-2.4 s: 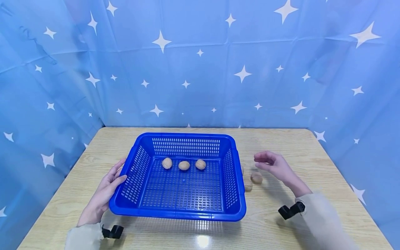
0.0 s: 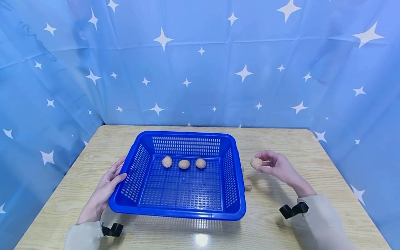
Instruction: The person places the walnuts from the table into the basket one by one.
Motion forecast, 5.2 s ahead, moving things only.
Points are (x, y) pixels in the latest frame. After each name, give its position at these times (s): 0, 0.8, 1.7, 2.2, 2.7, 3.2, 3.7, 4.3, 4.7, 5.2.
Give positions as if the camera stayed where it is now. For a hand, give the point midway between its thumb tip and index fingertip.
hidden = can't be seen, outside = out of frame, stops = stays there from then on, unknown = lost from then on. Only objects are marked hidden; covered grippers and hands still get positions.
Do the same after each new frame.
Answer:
light brown walnut: (256, 162) (235, 150) (199, 150) (185, 152) (168, 165) (162, 175) (162, 184) (163, 188) (164, 188) (167, 188)
right hand: (262, 163) (240, 150) (203, 150) (188, 154) (171, 167) (165, 177) (166, 186) (168, 189) (168, 188) (167, 174)

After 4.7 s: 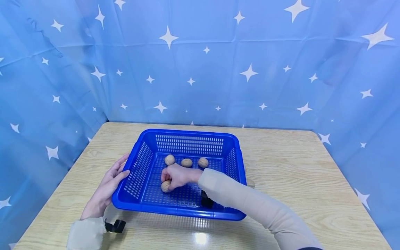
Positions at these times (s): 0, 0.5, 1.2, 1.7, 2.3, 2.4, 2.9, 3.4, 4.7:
light brown walnut: (245, 171) (245, 171) (245, 171) (245, 171) (245, 171) (245, 171) (245, 171) (245, 171) (249, 159)
right hand: (171, 186) (170, 173) (191, 148) (216, 142) (248, 143) (250, 144) (252, 153) (247, 162) (252, 158)

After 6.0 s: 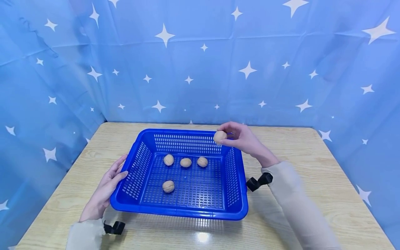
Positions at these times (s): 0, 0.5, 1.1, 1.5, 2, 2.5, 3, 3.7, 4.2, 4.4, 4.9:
light brown walnut: (220, 138) (200, 145) (187, 163) (186, 173) (185, 178) (186, 181) (188, 182) stops
right hand: (223, 137) (202, 144) (190, 163) (188, 174) (187, 179) (190, 182) (190, 183) (191, 170) (202, 158) (211, 157) (230, 159)

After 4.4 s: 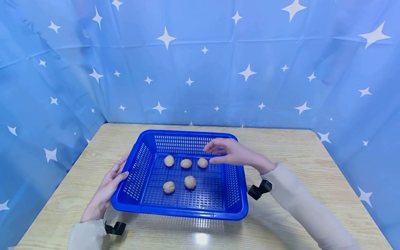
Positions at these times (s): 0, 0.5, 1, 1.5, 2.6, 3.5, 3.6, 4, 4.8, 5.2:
light brown walnut: (249, 185) (249, 185) (249, 185) (249, 185) (251, 179) (250, 155) (247, 154) (233, 149) (203, 155) (194, 160)
right hand: (212, 157) (230, 160) (249, 159) (254, 168) (254, 179) (254, 155) (251, 153) (236, 150) (205, 156) (196, 161)

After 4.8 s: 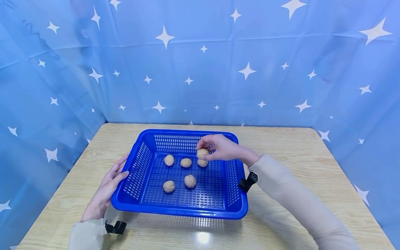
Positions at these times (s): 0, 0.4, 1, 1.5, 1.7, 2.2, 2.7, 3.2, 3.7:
light brown walnut: (202, 154) (194, 159) (175, 165) (161, 167) (159, 168) (156, 172) (156, 175) stops
right hand: (205, 155) (196, 160) (177, 166) (164, 169) (162, 170) (159, 174) (158, 176) (157, 172) (167, 155)

